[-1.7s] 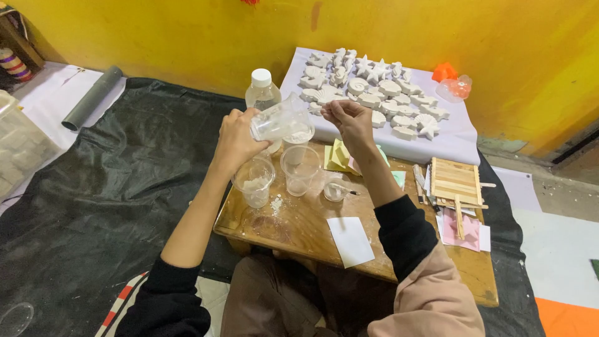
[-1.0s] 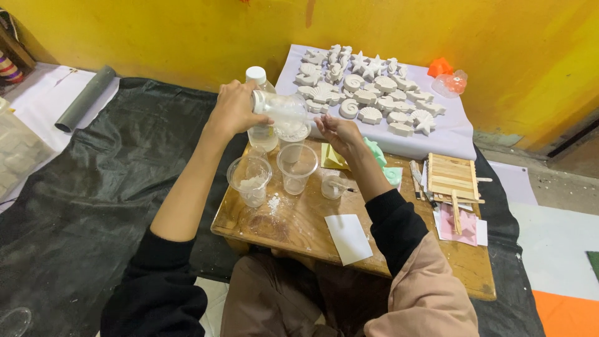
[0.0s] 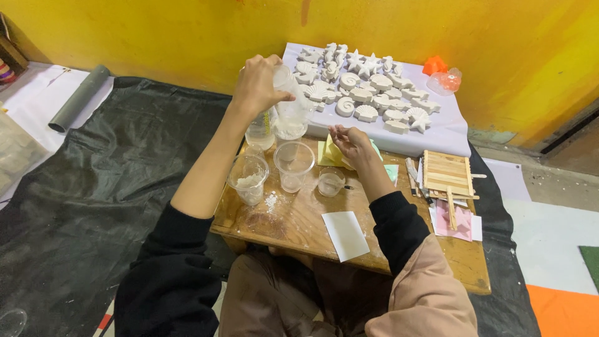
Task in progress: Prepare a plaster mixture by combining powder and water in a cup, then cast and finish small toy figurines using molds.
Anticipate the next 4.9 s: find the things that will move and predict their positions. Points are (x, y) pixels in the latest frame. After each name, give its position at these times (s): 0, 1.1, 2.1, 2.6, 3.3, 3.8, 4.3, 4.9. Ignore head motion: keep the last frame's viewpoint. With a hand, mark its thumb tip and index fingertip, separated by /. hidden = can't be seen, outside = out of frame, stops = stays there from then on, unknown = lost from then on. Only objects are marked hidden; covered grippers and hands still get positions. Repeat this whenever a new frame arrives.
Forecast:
clear plastic cup with powder residue: (288, 95) (294, 92) (294, 93) (295, 92) (289, 94) (253, 93) (210, 112) (209, 148)
left hand: (296, 99)/(279, 63) (304, 90)/(290, 66) (305, 86)/(292, 69) (305, 85)/(287, 71) (297, 83)/(281, 59) (229, 94)/(212, 78) (186, 134)/(196, 122) (231, 174)/(217, 149)
right hand: (340, 131)/(336, 127) (340, 131)/(339, 126) (327, 133)/(324, 127) (328, 130)/(325, 124) (331, 128)/(330, 123) (330, 117)/(327, 115) (340, 113)/(335, 112) (325, 100)/(322, 104)

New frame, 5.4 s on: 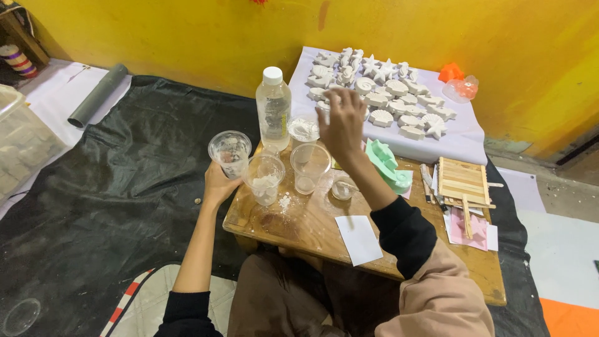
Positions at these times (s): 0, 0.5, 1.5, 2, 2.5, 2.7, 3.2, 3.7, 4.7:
clear plastic cup with powder residue: (232, 155) (230, 148) (238, 125) (246, 137) (260, 147) (260, 152) (265, 156) stops
clear plastic cup with plaster lumps: (264, 181) (264, 181) (264, 181) (264, 181) (264, 181) (264, 181) (262, 188) (253, 187) (249, 194)
white paper card: (359, 240) (359, 240) (359, 240) (359, 240) (359, 240) (359, 240) (357, 245) (358, 243) (388, 244)
left hand: (250, 176)/(227, 151) (251, 170)/(228, 147) (250, 159)/(234, 130) (255, 161)/(239, 130) (262, 179)/(257, 152) (257, 183)/(256, 153) (280, 216)/(239, 183) (266, 206)/(240, 189) (263, 213)/(236, 190)
right hand: (320, 107)/(322, 97) (278, 160)/(260, 151) (259, 136)/(269, 116) (295, 129)/(293, 120) (412, 179)/(417, 175) (408, 221)/(411, 213) (352, 261)/(375, 244) (349, 261)/(376, 238) (399, 256)/(401, 244)

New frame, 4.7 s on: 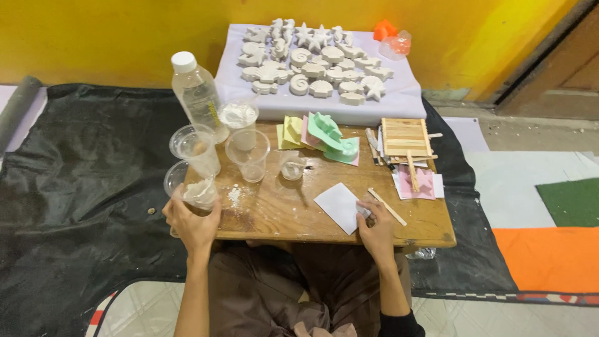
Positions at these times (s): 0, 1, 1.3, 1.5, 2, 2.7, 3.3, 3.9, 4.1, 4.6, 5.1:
clear plastic cup with plaster lumps: (194, 188) (189, 176) stops
white paper card: (341, 207) (388, 187) (405, 186) (400, 189) (386, 188) (384, 188) (358, 167) (350, 164) (356, 162) (384, 137) hidden
square popsicle-stick panel: (406, 138) (406, 138) (406, 138) (406, 138) (406, 138) (406, 138) (406, 138) (393, 131) (392, 128) (390, 120) (388, 129)
left hand: (217, 204)/(182, 186) (291, 203)/(293, 197) (289, 205)/(288, 200) (288, 203)/(287, 201) (288, 205)/(288, 202) (289, 206)/(290, 203) (354, 186)/(346, 174) (347, 179)/(340, 169) (353, 177)/(346, 166) (390, 149)/(385, 144) (362, 161)/(360, 158)
right hand: (356, 216)/(356, 204) (392, 208)/(406, 202) (406, 205)/(418, 202) (403, 207)/(414, 204) (391, 205)/(401, 199) (388, 204)/(397, 198) (362, 184)/(373, 175) (371, 153)/(382, 146) (383, 146)/(388, 143) (393, 135)/(395, 135) (383, 149)/(385, 140)

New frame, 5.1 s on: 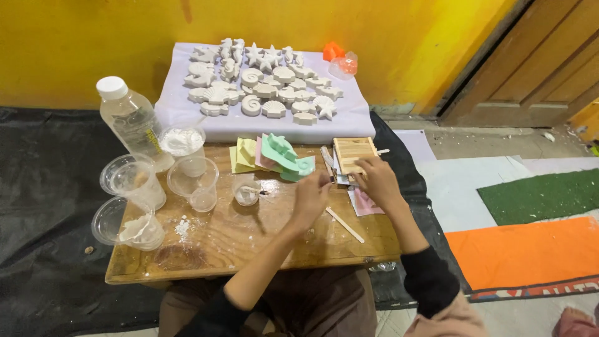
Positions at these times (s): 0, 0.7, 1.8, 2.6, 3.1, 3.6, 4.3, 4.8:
wooden popsicle stick: (345, 226) (348, 225) (350, 231) (324, 220) (297, 226) (339, 232) (211, 239) (270, 229)
left hand: (334, 188)/(332, 185) (247, 244)/(260, 239) (220, 252)/(238, 261) (230, 267)/(240, 275) (228, 271)/(238, 275) (214, 244)/(228, 243) (184, 296)/(196, 298) (219, 261)/(229, 266)
right hand: (353, 172)/(354, 163) (352, 233)/(360, 234) (354, 240)/(356, 237) (327, 232)/(327, 234) (305, 237)/(306, 238) (343, 247)/(345, 246) (213, 248)/(219, 248) (288, 238)/(287, 237)

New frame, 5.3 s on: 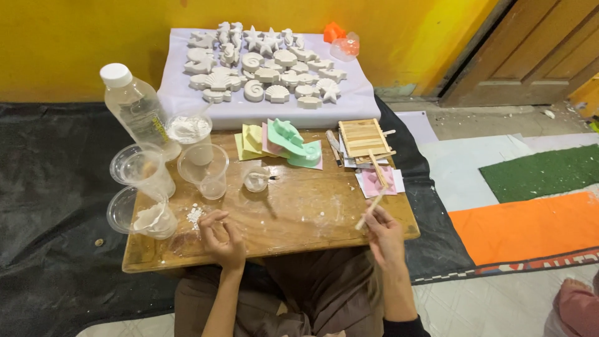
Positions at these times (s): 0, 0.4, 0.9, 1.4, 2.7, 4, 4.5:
wooden popsicle stick: (371, 209) (331, 230) (310, 240) (312, 229) (307, 240) (314, 233) (310, 240)
right hand: (364, 216)/(368, 204) (328, 227)/(324, 225) (313, 238)/(310, 236) (315, 227)/(313, 225) (308, 237)/(310, 235) (315, 230)/(315, 227) (312, 238)/(311, 231)

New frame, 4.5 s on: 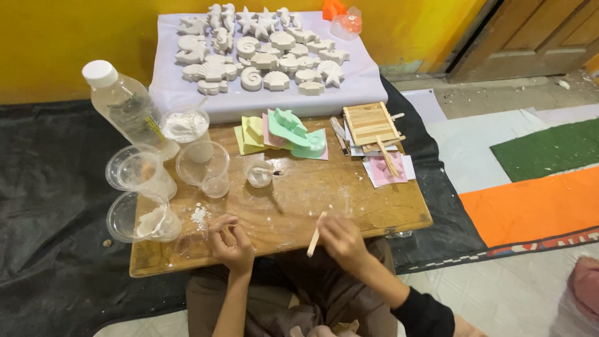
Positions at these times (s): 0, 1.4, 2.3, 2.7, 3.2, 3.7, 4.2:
wooden popsicle stick: (316, 234) (326, 227) (322, 225) (315, 242) (358, 191) (362, 169) (360, 183)
right hand: (319, 232)/(317, 225) (328, 228)/(327, 222) (327, 224)/(325, 220) (323, 242)/(317, 236) (356, 189)/(354, 193) (367, 185)/(367, 182) (362, 197)/(370, 209)

